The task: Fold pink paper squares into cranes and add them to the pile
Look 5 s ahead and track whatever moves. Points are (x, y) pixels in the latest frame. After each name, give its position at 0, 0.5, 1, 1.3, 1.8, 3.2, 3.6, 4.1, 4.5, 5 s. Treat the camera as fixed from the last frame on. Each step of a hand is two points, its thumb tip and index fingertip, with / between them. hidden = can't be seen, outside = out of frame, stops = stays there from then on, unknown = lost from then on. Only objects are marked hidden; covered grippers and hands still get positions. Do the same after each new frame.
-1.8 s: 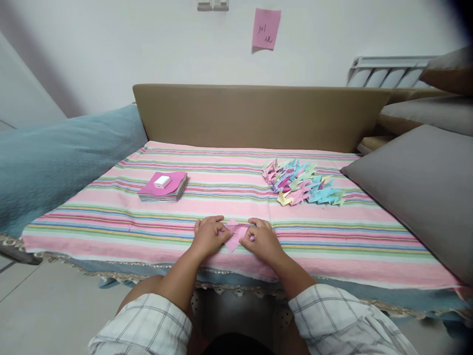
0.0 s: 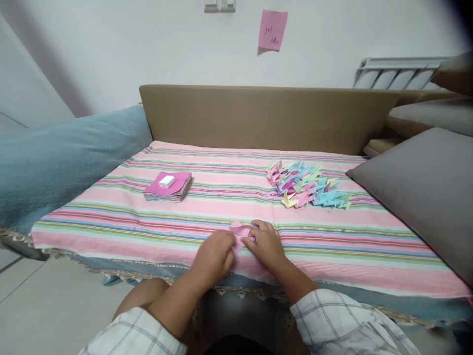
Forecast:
left hand: (226, 249)/(235, 246) (239, 260)/(251, 246) (236, 255)/(245, 249) (237, 256)/(246, 249) (238, 259)/(251, 244) (243, 259)/(252, 243) (242, 260)/(252, 242) stops
right hand: (244, 238)/(248, 241) (253, 235)/(255, 240) (253, 236)/(254, 240) (253, 236)/(254, 240) (256, 236)/(257, 240) (264, 240)/(261, 233) (268, 233)/(264, 235) (256, 234)/(262, 242) (258, 231)/(262, 237) (253, 237)/(260, 233)

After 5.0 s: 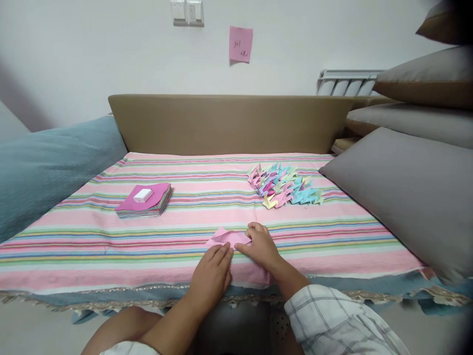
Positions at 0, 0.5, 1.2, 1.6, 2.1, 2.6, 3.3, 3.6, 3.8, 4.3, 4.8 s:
left hand: (226, 267)/(236, 249) (225, 266)/(235, 249) (223, 266)/(229, 252) (227, 252)/(228, 249) (227, 251)/(227, 247) (227, 248)/(225, 249) (225, 253)/(229, 251) (222, 260)/(230, 252) (228, 264)/(230, 252) (223, 254)/(231, 248) (244, 274)/(234, 252)
right hand: (237, 245)/(244, 240) (257, 239)/(249, 233) (245, 261)/(230, 251) (234, 252)/(231, 248) (233, 250)/(232, 249) (230, 251)/(233, 246) (236, 252)/(230, 252) (244, 250)/(237, 250) (255, 244)/(247, 245) (246, 241)/(239, 241) (246, 238)/(239, 236)

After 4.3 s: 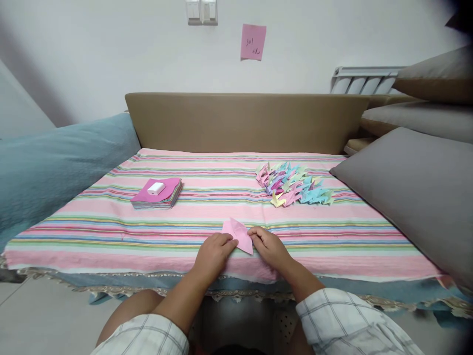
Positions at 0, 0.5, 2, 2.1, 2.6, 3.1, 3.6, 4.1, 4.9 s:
left hand: (231, 246)/(238, 242) (251, 267)/(241, 246) (230, 238)/(230, 238) (230, 240)/(230, 240) (230, 234)/(225, 240) (235, 244)/(235, 241) (234, 239)/(229, 242) (233, 242)/(229, 244) (225, 242)/(223, 243)
right hand: (253, 235)/(246, 235) (254, 233)/(247, 231) (246, 238)/(244, 237) (247, 240)/(245, 239) (246, 234)/(248, 237) (241, 235)/(243, 240) stops

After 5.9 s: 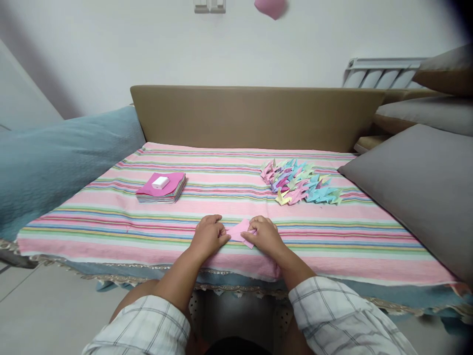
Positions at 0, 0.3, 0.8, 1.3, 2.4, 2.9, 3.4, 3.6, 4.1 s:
pink origami paper: (238, 232) (238, 232) (237, 233) (238, 232) (245, 233) stops
left hand: (228, 236)/(223, 237) (226, 236)/(222, 236) (222, 235)/(220, 237) (216, 235)/(225, 227) (232, 261)/(246, 243) (234, 262)/(247, 242) (238, 262)/(249, 240) stops
right hand: (243, 234)/(248, 234) (243, 234)/(248, 234) (243, 234)/(248, 235) (243, 234)/(248, 235) (252, 232)/(253, 234) (255, 229)/(258, 232) (257, 231)/(259, 232) (264, 224)/(263, 222) (260, 224)/(261, 219)

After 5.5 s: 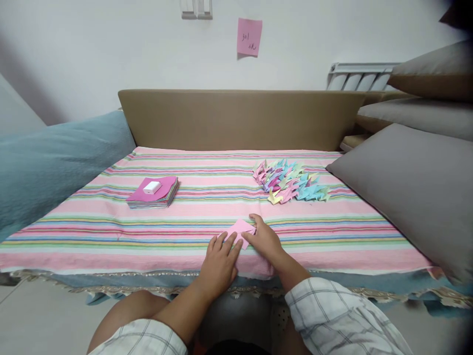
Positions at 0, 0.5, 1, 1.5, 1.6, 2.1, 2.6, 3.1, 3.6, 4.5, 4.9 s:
left hand: (234, 264)/(243, 242) (234, 265)/(243, 241) (233, 265)/(244, 241) (234, 264)/(243, 241) (234, 265)/(243, 242) (233, 264)/(243, 242) (230, 264)/(243, 242) (226, 262)/(236, 244) (225, 263)/(232, 241) (231, 248)/(232, 237) (243, 260)/(240, 234)
right hand: (244, 233)/(249, 215) (253, 232)/(250, 218) (250, 233)/(250, 213) (253, 233)/(251, 214) (255, 233)/(251, 214) (250, 234)/(241, 234) (245, 235)/(241, 235) (245, 235)/(241, 235) (245, 235)/(241, 235) (245, 236)/(241, 236) (250, 233)/(248, 233)

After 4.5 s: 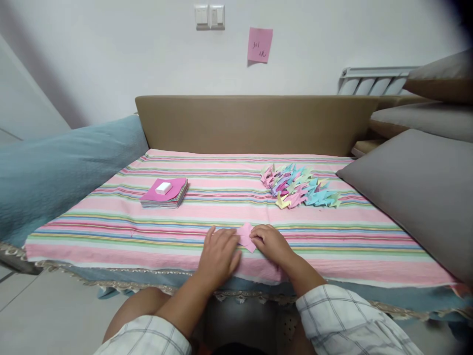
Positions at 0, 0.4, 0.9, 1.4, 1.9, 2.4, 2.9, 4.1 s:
left hand: (239, 250)/(240, 238) (250, 263)/(247, 236) (251, 263)/(246, 231) (241, 262)/(237, 230) (237, 260)/(234, 232) (240, 252)/(242, 234) (234, 240)/(238, 242) (245, 261)/(248, 241)
right hand: (253, 239)/(248, 238) (258, 236)/(255, 235) (259, 237)/(245, 231) (260, 235)/(253, 234) (259, 231)/(259, 225) (256, 230)/(257, 227) (257, 240)/(253, 230) (259, 231)/(253, 228)

